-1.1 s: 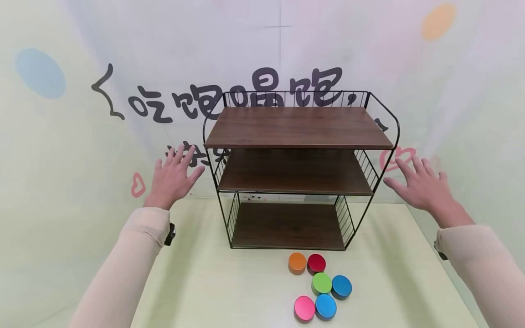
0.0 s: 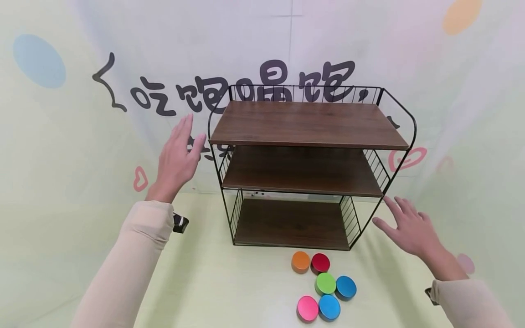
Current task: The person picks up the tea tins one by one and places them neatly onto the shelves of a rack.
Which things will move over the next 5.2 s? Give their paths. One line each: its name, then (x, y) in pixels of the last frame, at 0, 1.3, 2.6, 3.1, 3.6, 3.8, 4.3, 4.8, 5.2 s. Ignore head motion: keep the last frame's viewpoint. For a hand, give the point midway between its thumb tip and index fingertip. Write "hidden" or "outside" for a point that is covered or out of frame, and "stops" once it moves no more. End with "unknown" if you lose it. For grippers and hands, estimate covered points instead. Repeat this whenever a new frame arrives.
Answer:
blue round tea tin: (345, 288) (345, 288) (345, 287) (349, 276) (352, 260) (352, 254) (356, 236) (359, 215) (366, 198)
left hand: (190, 123) (215, 117) (218, 123) stops
right hand: (372, 208) (341, 266) (336, 288) (339, 275) (342, 261) (342, 255) (347, 238) (353, 217) (359, 201)

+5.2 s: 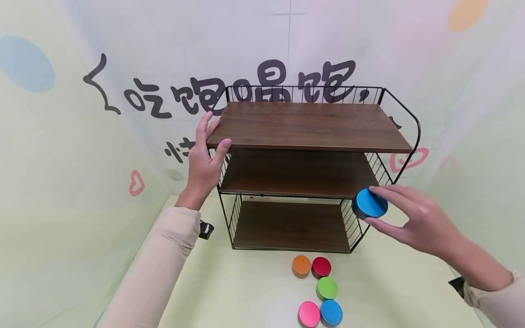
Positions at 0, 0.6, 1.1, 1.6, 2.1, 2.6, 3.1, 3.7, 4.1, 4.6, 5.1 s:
blue round tea tin: (370, 204) (387, 167) (390, 138) (399, 128) stops
right hand: (362, 206) (380, 170) (383, 141) (392, 129) (393, 130) (395, 130) (404, 143) (384, 193) (354, 226) (336, 263) (326, 289)

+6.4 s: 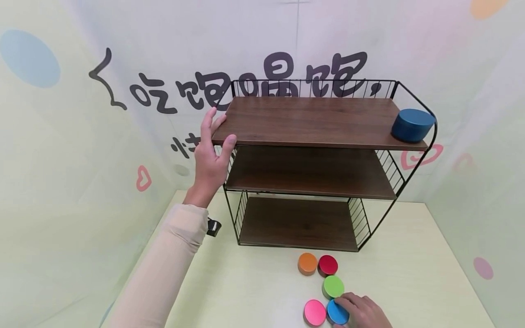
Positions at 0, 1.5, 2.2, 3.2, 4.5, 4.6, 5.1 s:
blue round tea tin: (337, 312) (344, 262) (352, 223) (367, 162) (374, 126) stops
right hand: (323, 317) (331, 263) (341, 225) (356, 166) (366, 123) stops

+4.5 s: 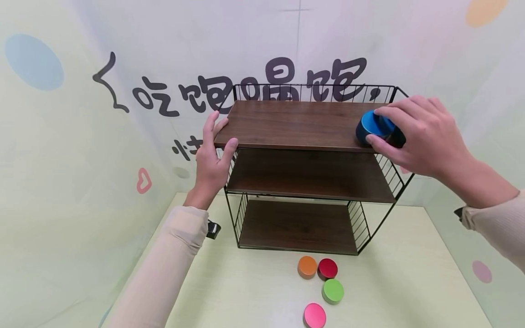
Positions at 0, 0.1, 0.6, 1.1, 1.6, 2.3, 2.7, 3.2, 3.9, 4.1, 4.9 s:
right hand: (366, 127) (365, 126) (362, 125) (369, 128) (378, 155) (355, 212) (342, 238) (334, 259) (326, 286) (325, 289) (323, 291)

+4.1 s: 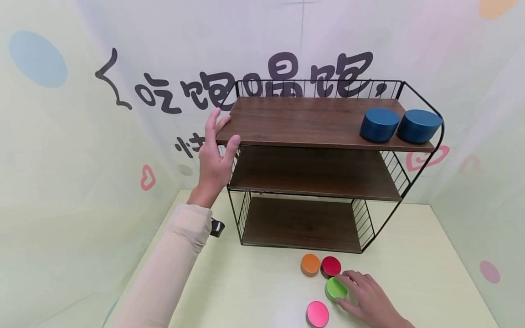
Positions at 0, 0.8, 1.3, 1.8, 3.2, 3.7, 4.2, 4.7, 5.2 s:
green round tea tin: (336, 289) (336, 288) (337, 287) (336, 276) (336, 230) (335, 216) (338, 195) (336, 176) (338, 146)
right hand: (327, 288) (326, 290) (326, 288) (325, 277) (328, 235) (325, 221) (327, 198) (325, 179) (327, 148)

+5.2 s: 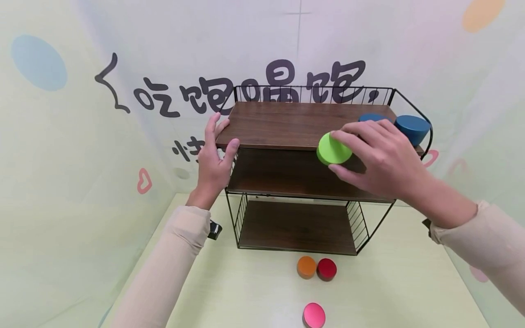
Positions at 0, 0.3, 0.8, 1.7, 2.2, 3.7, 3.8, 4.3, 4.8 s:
green round tea tin: (334, 149) (334, 137) (337, 128) stops
right hand: (323, 151) (324, 139) (328, 128) (332, 125) (335, 173) (308, 287) (307, 290) (301, 312) (300, 319)

